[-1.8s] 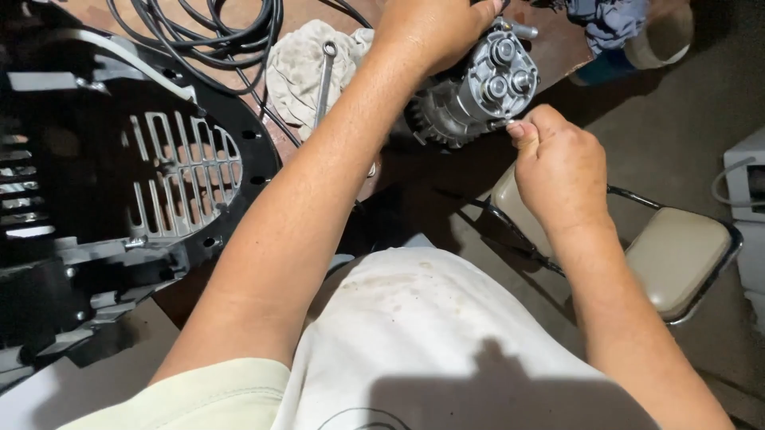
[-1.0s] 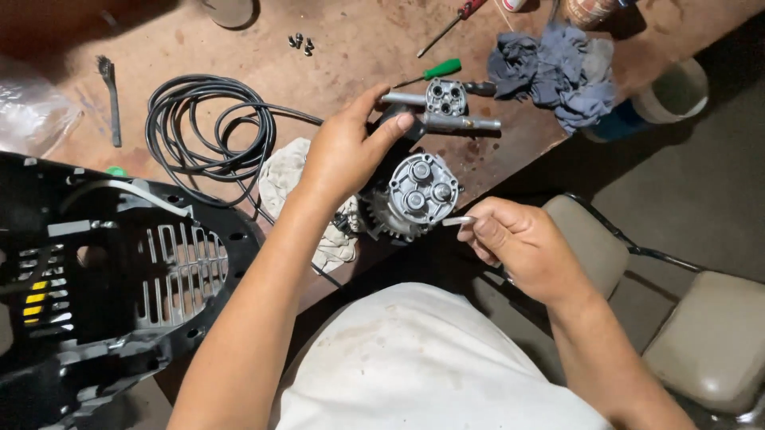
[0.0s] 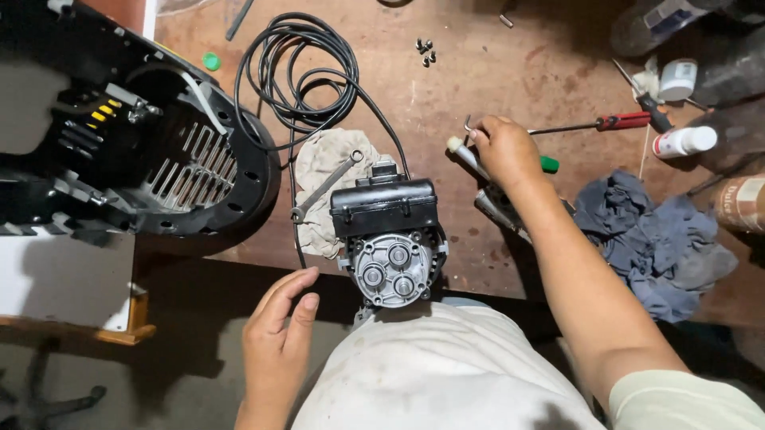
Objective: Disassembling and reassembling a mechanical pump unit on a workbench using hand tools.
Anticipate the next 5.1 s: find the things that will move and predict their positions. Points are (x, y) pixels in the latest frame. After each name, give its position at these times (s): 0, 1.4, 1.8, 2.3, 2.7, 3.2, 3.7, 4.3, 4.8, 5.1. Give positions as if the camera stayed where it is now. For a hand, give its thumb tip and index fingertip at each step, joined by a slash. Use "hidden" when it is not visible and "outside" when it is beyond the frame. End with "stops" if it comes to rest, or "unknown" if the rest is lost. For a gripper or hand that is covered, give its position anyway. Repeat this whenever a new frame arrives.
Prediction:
pump motor with silver piston plate and black switch box: (390, 245) (384, 263) (388, 253) (396, 253) stops
silver L-shaped hex key: (470, 125) (320, 226) (327, 219) (326, 223) (326, 226) (349, 241) (367, 236) (334, 224) (361, 222) (356, 230)
left hand: (309, 301)/(313, 278) (357, 233)/(355, 233) (352, 246)/(355, 238) (357, 241)/(361, 233) (353, 249)/(357, 254) (356, 259)/(356, 238) (354, 247)/(362, 241) (360, 246)/(364, 241) (360, 248)/(365, 231) (359, 238)/(362, 225)
right hand: (471, 136)/(473, 139) (335, 236)/(326, 225) (338, 228)/(319, 206) (355, 250)/(334, 240) (326, 229)/(357, 232) (346, 246)/(358, 241) (365, 237)/(338, 244) (330, 211)/(338, 224) (356, 230)/(356, 211) (355, 227)/(387, 223)

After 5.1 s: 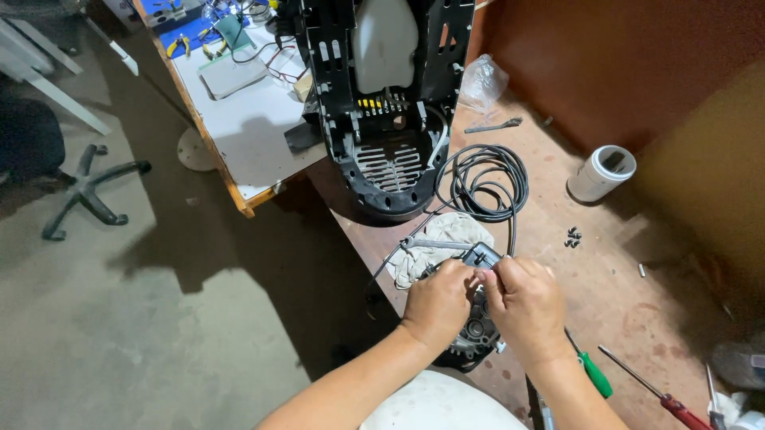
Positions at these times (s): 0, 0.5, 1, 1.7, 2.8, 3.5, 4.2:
pump motor with silver piston plate and black switch box: (473, 318) (479, 318) (484, 315) (485, 295) (477, 294) stops
silver L-shaped hex key: (482, 275) (491, 275) (521, 293) (504, 348) (505, 356) (504, 336) (497, 351)
left hand: (467, 285)/(475, 280) (465, 290)/(479, 278) (498, 300)/(510, 296) (494, 358)/(497, 353) (489, 353)/(477, 349) (480, 341)/(480, 349) (485, 354)/(482, 354)
right hand: (485, 272)/(502, 289) (491, 273)/(489, 273) (507, 289)/(509, 286) (506, 348)/(502, 347) (526, 346)/(514, 335) (515, 336)/(504, 349) (497, 358)/(502, 331)

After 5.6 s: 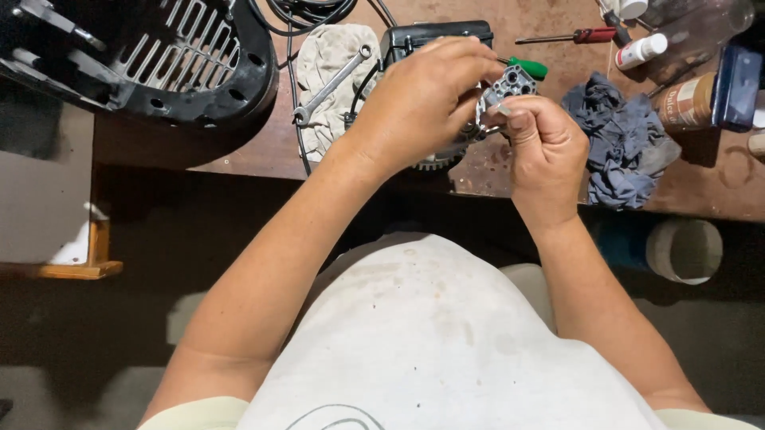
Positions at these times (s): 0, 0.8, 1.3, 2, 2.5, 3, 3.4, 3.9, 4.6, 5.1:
pump motor with silver piston plate and black switch box: (440, 102) (454, 111) (455, 108) (455, 110) (446, 97) (447, 91) (444, 91) (450, 79) (443, 95) (448, 93)
silver L-shaped hex key: (495, 110) (493, 130) (493, 123) (495, 131) (504, 95) (504, 86) (490, 69) (495, 62) (504, 83) (441, 122)
left hand: (480, 95)/(503, 74) (484, 45)/(472, 24) (481, 43)/(473, 18) (500, 56)/(455, 26) (455, 41)/(428, 10) (449, 29)/(417, 10) (433, 40)/(398, 24) (438, 33)/(401, 19) (435, 47)/(420, 22) (439, 52)/(425, 34)
right hand: (520, 103)/(500, 113) (503, 130)/(501, 128) (507, 115)/(498, 117) (497, 129)/(530, 146) (504, 92)/(528, 89) (502, 76)/(534, 83) (489, 67)/(517, 68) (490, 61)/(519, 72) (509, 88)/(504, 84) (446, 121)/(444, 119)

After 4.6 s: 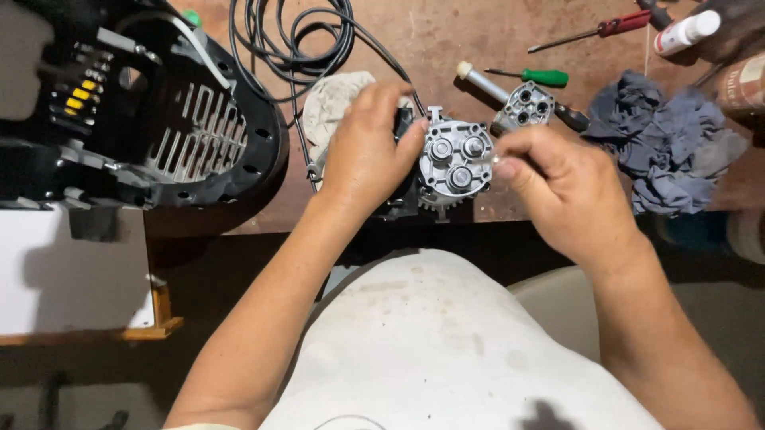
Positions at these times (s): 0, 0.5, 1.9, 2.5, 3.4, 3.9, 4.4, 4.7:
pump motor with silver piston plate and black switch box: (440, 161) (450, 155) (452, 158) (448, 165) (460, 147) stops
silver L-shaped hex key: (495, 159) (422, 199) (418, 198) (426, 233) (572, 58) (603, 56) stops
left hand: (422, 122)/(406, 95) (429, 122)/(415, 103) (421, 115)/(417, 106) (427, 115)/(422, 102) (446, 188)/(431, 163) (455, 247)/(439, 227) (518, 252)/(504, 235) (537, 225)/(520, 210)
right hand: (501, 162)/(497, 155) (442, 195)/(440, 193) (443, 193)/(429, 223) (445, 213)/(433, 227) (569, 71)/(575, 71) (527, 137)/(541, 65) (525, 132)/(534, 54) (521, 136)/(525, 55)

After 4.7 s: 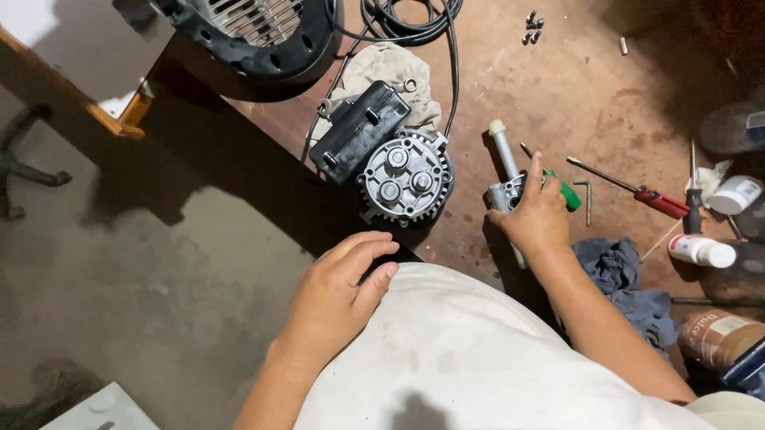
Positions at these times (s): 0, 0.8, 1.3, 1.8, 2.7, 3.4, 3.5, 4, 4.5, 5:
aluminium pump head with inlet and outlet pipes: (510, 193) (507, 192) (509, 195) (510, 191) (524, 209) (507, 210) (506, 213) (507, 213) (514, 209) (352, 220)
left hand: (391, 266)/(393, 247) (417, 186)/(412, 175) (408, 178)/(402, 150) (387, 176)/(391, 153) (439, 254)/(438, 217) (365, 156)/(378, 157) (366, 158)/(378, 155) (399, 180)/(405, 182) (465, 261)/(459, 202) (354, 239)/(319, 176)
right hand: (488, 214)/(541, 152) (487, 216)/(537, 154) (489, 217)/(538, 155) (493, 218)/(543, 153) (503, 259)/(568, 139) (484, 255)/(533, 148) (486, 256)/(531, 150) (486, 252)/(534, 147) (499, 261)/(550, 122) (375, 268)/(393, 128)

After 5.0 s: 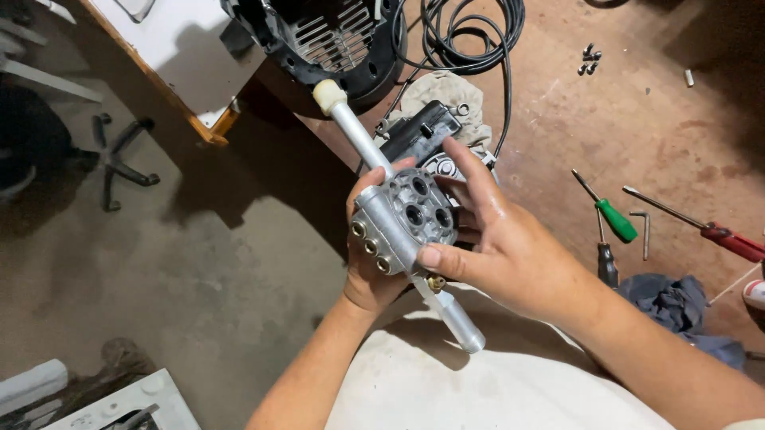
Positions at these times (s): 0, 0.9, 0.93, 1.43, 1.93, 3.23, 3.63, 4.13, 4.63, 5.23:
aluminium pump head with inlet and outlet pipes: (404, 221) (402, 225) (401, 225) (403, 225) (398, 174) (390, 153) (389, 172) (430, 182) (443, 184) (441, 187)
left hand: (406, 234)/(381, 178) (445, 268)/(382, 186) (445, 268)/(381, 186) (437, 268)/(371, 186) (402, 247)/(366, 136) (400, 198)/(368, 130) (382, 205)/(367, 131) (404, 177)/(441, 173) (411, 189)/(460, 175) (464, 233)/(462, 151)
right hand: (423, 257)/(448, 142) (490, 281)/(481, 216) (490, 281)/(481, 216) (474, 305)/(446, 270) (424, 252)/(427, 232) (504, 194)/(484, 156) (528, 190)/(495, 159) (486, 253)/(468, 212) (495, 259)/(472, 222) (495, 250)/(467, 232)

